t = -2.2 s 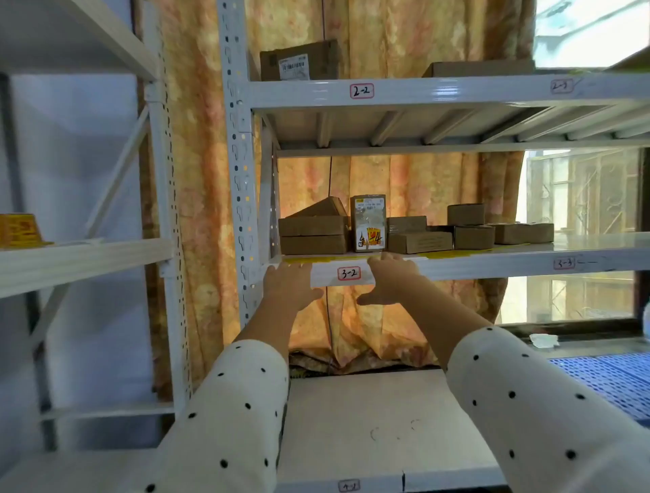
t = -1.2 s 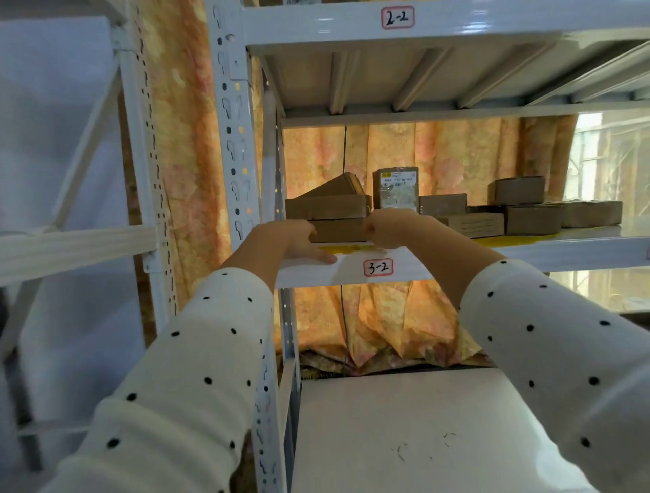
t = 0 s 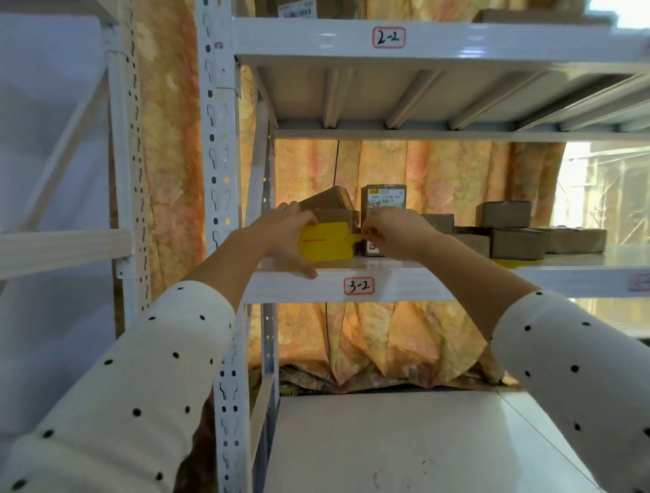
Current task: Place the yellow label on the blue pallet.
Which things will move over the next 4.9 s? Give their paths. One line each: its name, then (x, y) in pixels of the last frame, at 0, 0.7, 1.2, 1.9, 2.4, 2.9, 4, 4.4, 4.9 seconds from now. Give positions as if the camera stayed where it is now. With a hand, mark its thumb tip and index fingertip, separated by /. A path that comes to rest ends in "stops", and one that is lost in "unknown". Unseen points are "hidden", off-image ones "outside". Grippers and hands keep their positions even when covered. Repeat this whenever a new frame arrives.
yellow plastic label tag marked 1: (326, 242) (516, 277) outside outside outside outside outside outside (649, 460)
left hand: (318, 275)/(317, 221) (508, 315)/(505, 238) outside outside outside outside outside/(634, 433) outside/(635, 441) outside/(641, 399)
right hand: (369, 226)/(365, 229) (577, 279)/(565, 265) outside outside outside outside outside outside outside

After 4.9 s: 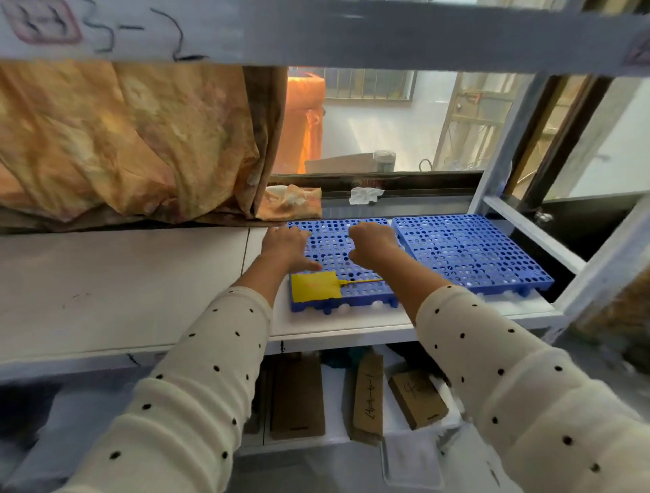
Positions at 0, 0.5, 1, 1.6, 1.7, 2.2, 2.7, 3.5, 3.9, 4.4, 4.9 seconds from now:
left hand: (323, 262)/(307, 230) (338, 191)/(312, 149) (357, 220)/(308, 126) (18, 479)/outside unknown
right hand: (352, 247)/(354, 236) (398, 185)/(402, 143) (481, 227)/(485, 135) (298, 394)/(323, 237) (133, 406)/(166, 246) outside outside outside outside outside outside

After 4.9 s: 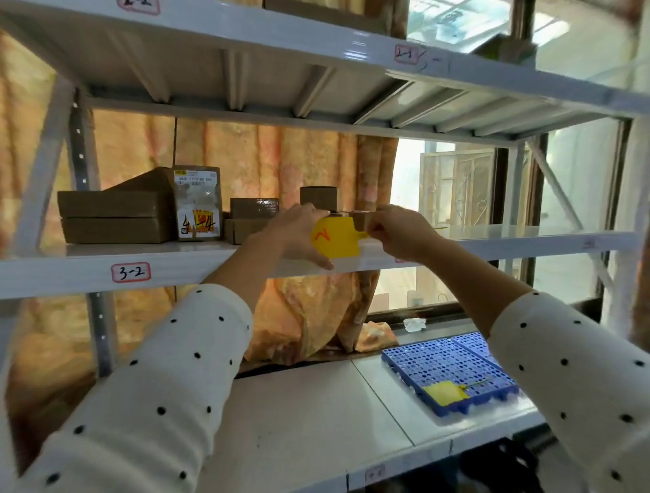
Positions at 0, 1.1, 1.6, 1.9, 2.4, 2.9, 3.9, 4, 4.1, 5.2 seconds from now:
yellow plastic label tag marked 2: (335, 237) outside outside outside outside (602, 320) (535, 351) (532, 355) (530, 359) (528, 370)
left hand: (335, 267)/(329, 208) outside outside outside outside/(649, 307) (611, 340)/(582, 305) (550, 366)/(517, 339) (548, 369)/(515, 344) (545, 372)/(512, 346) (542, 369)/(508, 348)
right hand: (374, 229)/(371, 231) outside outside outside outside (623, 311)/(614, 310) (550, 344)/(541, 345) (546, 347)/(539, 350) (542, 350)/(536, 354) (547, 354)/(536, 353)

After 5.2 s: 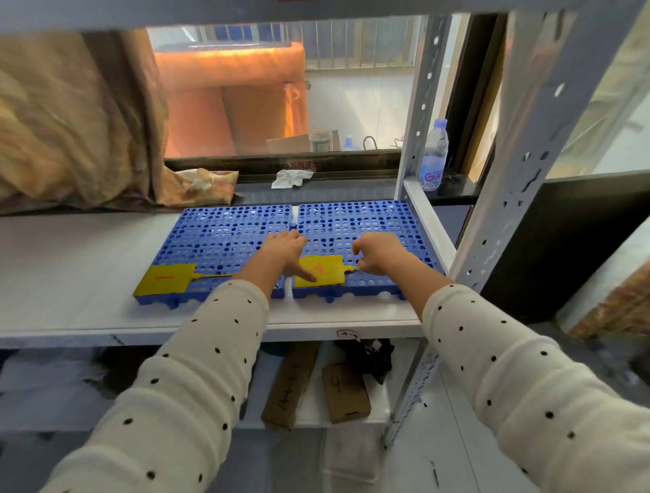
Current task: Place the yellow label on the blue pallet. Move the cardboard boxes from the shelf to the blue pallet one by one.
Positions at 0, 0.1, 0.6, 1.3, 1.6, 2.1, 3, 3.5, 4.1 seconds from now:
left hand: (317, 278)/(305, 236) (308, 267)/(296, 226) (214, 246)/(210, 174) outside outside unknown
right hand: (361, 256)/(357, 250) (356, 245)/(353, 239) (253, 217)/(268, 166) (13, 279)/(58, 175) outside unknown

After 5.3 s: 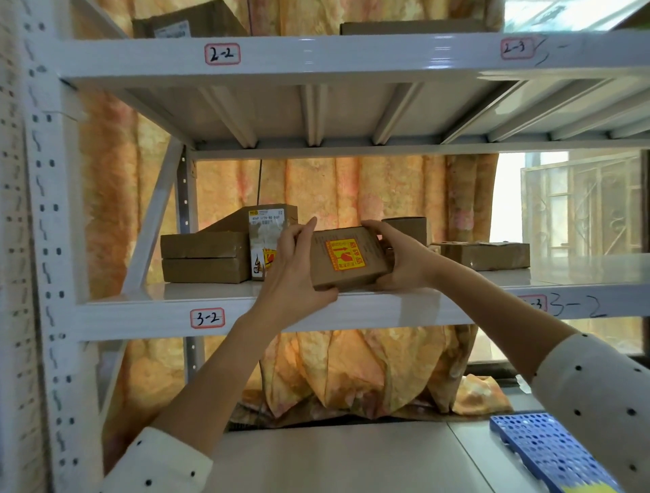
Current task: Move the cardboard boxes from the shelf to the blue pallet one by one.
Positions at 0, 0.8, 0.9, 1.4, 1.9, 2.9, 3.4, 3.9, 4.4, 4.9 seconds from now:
small cardboard box with yellow-red sticker: (347, 257) (614, 274) outside outside outside (567, 403) (558, 416) (542, 426) (535, 422) (536, 427)
left hand: (340, 288)/(314, 216) (634, 337)/(544, 269) outside/(593, 312) outside outside/(648, 439) (577, 409)/(529, 395) (585, 420)/(522, 410) (560, 432)/(508, 423) (548, 419)/(495, 416) (548, 376)/(522, 364)
right hand: (370, 285)/(362, 222) outside outside outside outside (574, 409)/(573, 419) (584, 424)/(560, 414) (571, 440)/(555, 421) (565, 433)/(557, 423) (572, 386)/(563, 365)

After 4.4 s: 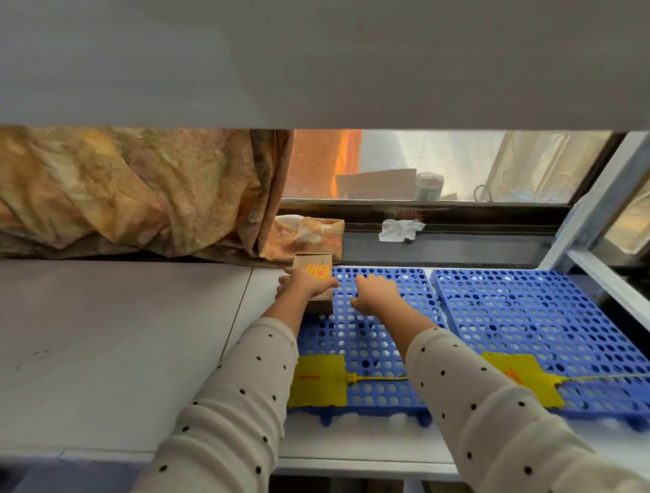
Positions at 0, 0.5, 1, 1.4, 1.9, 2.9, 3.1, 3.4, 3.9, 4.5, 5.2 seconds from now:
left hand: (338, 279)/(286, 269) (315, 236)/(296, 216) (266, 278)/(244, 233) (114, 481)/(91, 359) unknown
right hand: (353, 295)/(360, 281) (339, 253)/(358, 221) (312, 310)/(359, 227) outside/(368, 399) unknown

